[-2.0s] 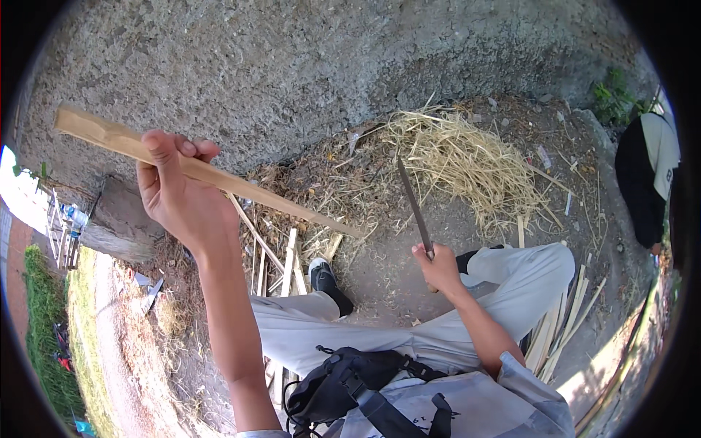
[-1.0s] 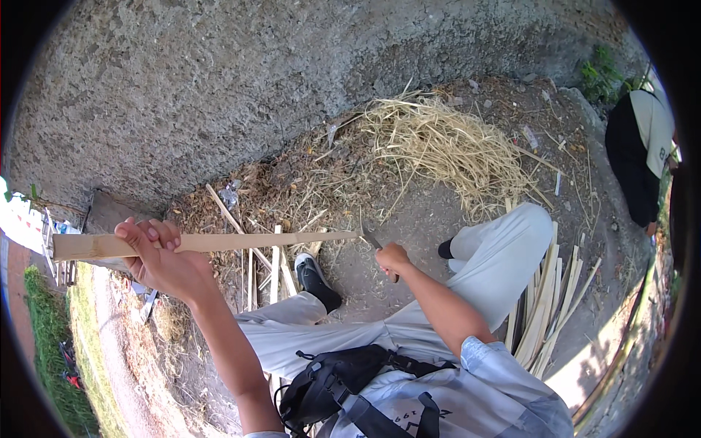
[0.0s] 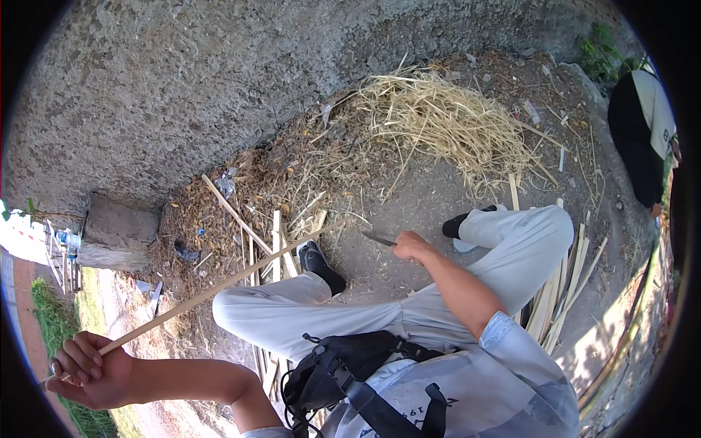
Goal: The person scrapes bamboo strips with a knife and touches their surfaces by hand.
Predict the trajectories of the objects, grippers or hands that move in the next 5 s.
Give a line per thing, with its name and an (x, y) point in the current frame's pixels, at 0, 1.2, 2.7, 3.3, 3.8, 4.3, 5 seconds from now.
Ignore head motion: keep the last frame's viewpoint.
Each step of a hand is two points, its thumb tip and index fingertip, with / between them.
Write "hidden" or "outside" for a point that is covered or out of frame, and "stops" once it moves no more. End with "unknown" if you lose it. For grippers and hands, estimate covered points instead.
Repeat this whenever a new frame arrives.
long bamboo strip: (197, 299) (208, 229) (237, 171) (246, 169) (232, 171) (232, 170) (238, 199)
knife with wooden handle: (382, 241) (379, 190) (377, 221) (390, 212) (390, 215) (391, 214) (330, 223)
left hand: (54, 379)/(64, 368) (99, 229)/(131, 212) (104, 142)/(160, 154) (148, 110)/(161, 149) (147, 119)/(159, 157) (149, 117)/(162, 156) (135, 177)/(160, 204)
right hand: (396, 244)/(403, 247) (385, 211)/(388, 217) (382, 240)/(390, 241) (392, 229)/(396, 235) (392, 229)/(395, 236) (393, 230)/(397, 235) (340, 234)/(337, 230)

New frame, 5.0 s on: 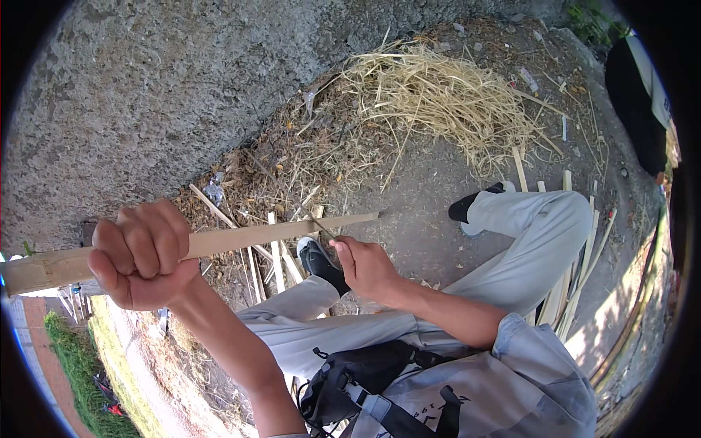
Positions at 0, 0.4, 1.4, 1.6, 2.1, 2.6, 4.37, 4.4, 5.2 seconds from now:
long bamboo strip: (208, 242) (222, 259) (252, 281) (247, 274) (252, 274) (241, 283) (235, 207) (242, 205) (216, 190)
knife with wooden handle: (326, 231) (330, 202) (299, 211) (315, 209) (318, 205) (354, 216) (371, 216) (370, 214) (334, 204)
left hand: (85, 251)/(124, 266) (104, 327)/(140, 297) (135, 383)/(166, 328) (126, 355)/(159, 315) (150, 383)/(164, 328) (147, 378)/(168, 328) (93, 215)/(151, 163) (95, 216)/(154, 164) (75, 185)/(125, 151)
right hand: (339, 243)/(335, 238) (356, 229)/(355, 240) (350, 248)/(353, 267) (353, 245)/(359, 256) (358, 244)/(362, 259) (372, 235)/(378, 250) (373, 229)/(372, 244) (378, 229)/(380, 244) (365, 232)/(363, 246)

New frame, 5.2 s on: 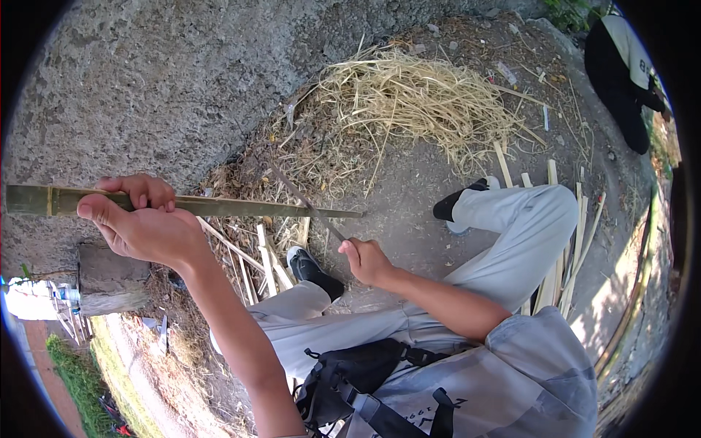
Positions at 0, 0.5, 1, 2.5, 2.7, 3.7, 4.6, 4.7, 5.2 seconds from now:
long bamboo strip: (197, 206) (187, 219) (179, 217) (392, 161) (407, 159) (390, 171) (387, 173) (389, 173) (395, 175)
knife with wooden handle: (315, 214) (346, 218) (341, 229) (499, 107) (502, 108) (495, 113) stops
left hand: (76, 206)/(117, 175) (76, 229)/(109, 199) (83, 218)/(112, 196) (273, 212)/(241, 203) (265, 207)/(232, 202) (253, 216)/(255, 212) (243, 220)/(247, 218) (245, 221)/(249, 219) (239, 219)/(241, 218)
right hand: (347, 238)/(347, 252) (359, 237)/(364, 250) (350, 239)/(358, 247) (496, 135)/(494, 127) (500, 136)/(497, 127) (496, 138)/(491, 129) stops

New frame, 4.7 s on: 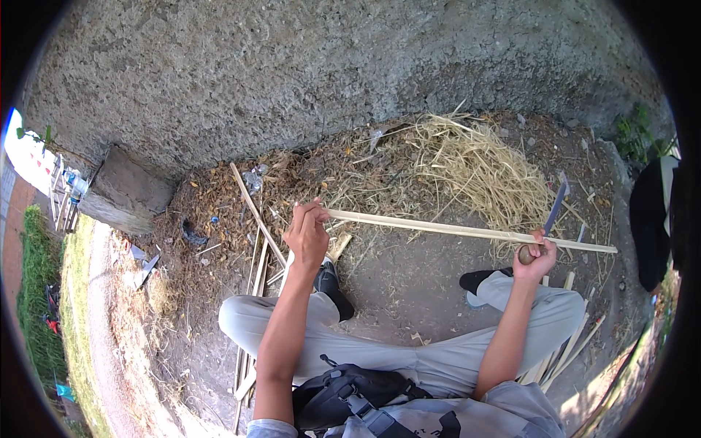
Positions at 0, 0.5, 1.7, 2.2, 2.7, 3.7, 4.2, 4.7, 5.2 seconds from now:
long bamboo strip: (462, 231) (466, 234) (425, 227) (331, 222) (317, 163) (394, 194) (388, 189) (381, 179) (348, 167)
knife with wooden handle: (551, 217) (551, 220) (520, 209) (444, 249) (443, 206) (396, 221) (389, 213) (372, 187) (364, 202)
left hand: (315, 211)/(322, 211) (310, 207)/(314, 207) (281, 213)/(308, 179) (163, 179)/(185, 221) (287, 41)/(298, 120) (369, 28)/(370, 93) (352, 32)/(355, 103) (349, 32)/(345, 102) (305, 39)/(297, 108)
right hand: (546, 236)/(545, 230) (546, 236)/(544, 231) (519, 233)/(515, 224) (444, 236)/(440, 245) (458, 238)/(435, 242) (408, 252)/(396, 267) (404, 252)/(393, 245) (394, 254)/(381, 241) (387, 260)/(374, 255)

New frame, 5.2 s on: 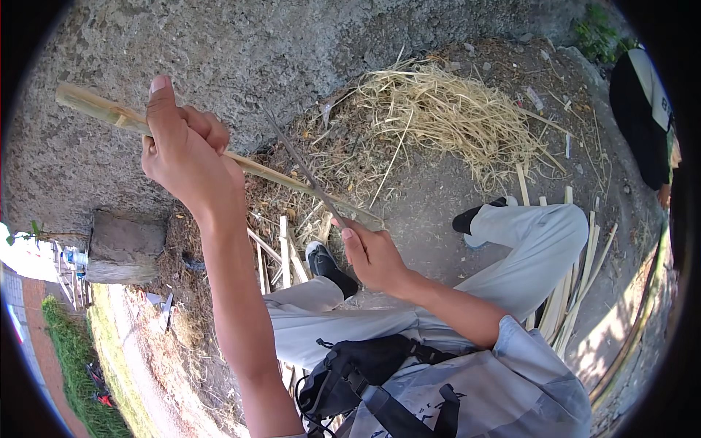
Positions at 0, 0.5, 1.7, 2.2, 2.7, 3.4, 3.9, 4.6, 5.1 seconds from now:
long bamboo strip: (241, 163) (227, 172) (219, 193) (224, 209) (228, 208) (229, 208) (231, 214) (234, 212) (241, 203)
knife with wooden handle: (312, 181) (341, 217) (369, 230) (371, 223) (367, 233) (393, 237) (336, 232) (362, 216) (368, 215)
left hand: (161, 79)/(178, 135) (147, 100)/(161, 147) (125, 137)/(140, 172) (118, 169)/(129, 185) (115, 167)/(127, 181) (114, 165)/(128, 178) (120, 204)/(133, 225) (118, 203)/(151, 227) (117, 206)/(151, 204)
right hand: (351, 229)/(341, 228) (355, 233)/(353, 240) (377, 236)/(381, 244) (383, 240)/(387, 255) (374, 241)/(380, 254) (396, 244)/(401, 259) (355, 247)/(355, 254) (382, 236)/(382, 250) (382, 232)/(385, 248)

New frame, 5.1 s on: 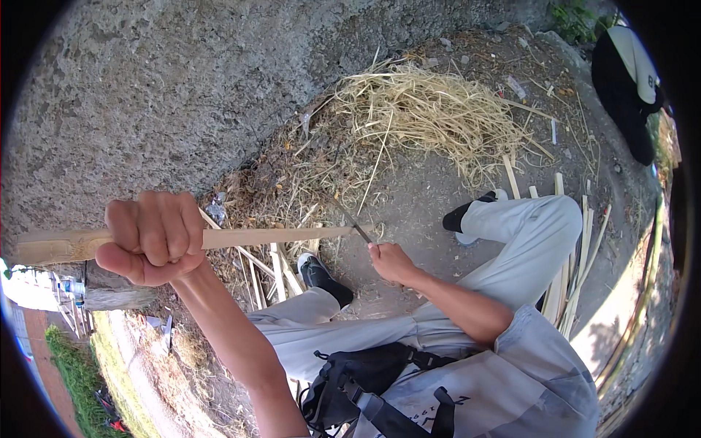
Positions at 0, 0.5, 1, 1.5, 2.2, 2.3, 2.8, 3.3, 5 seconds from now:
long bamboo strip: (215, 239) (210, 228) (217, 229) (226, 242) (225, 238) (227, 229) (224, 239) (219, 250) (221, 248)
knife with wooden handle: (354, 224) (309, 216) (285, 209) (276, 204) (357, 225) (330, 212) (332, 221) (328, 221) (312, 240)
left hand: (98, 257)/(131, 248) (105, 258)/(121, 209) (94, 247)/(130, 206) (92, 273)/(136, 244) (96, 264)/(145, 235) (95, 253)/(147, 223) (97, 266)/(137, 240) (98, 282)/(136, 255) (92, 285)/(131, 245)
right hand: (369, 241)/(375, 256) (343, 250)/(346, 262) (325, 246)/(324, 253) (316, 248)/(317, 266) (365, 244)/(369, 258) (349, 238)/(350, 252) (347, 236)/(351, 255) (345, 239)/(351, 254) (329, 255)/(339, 268)

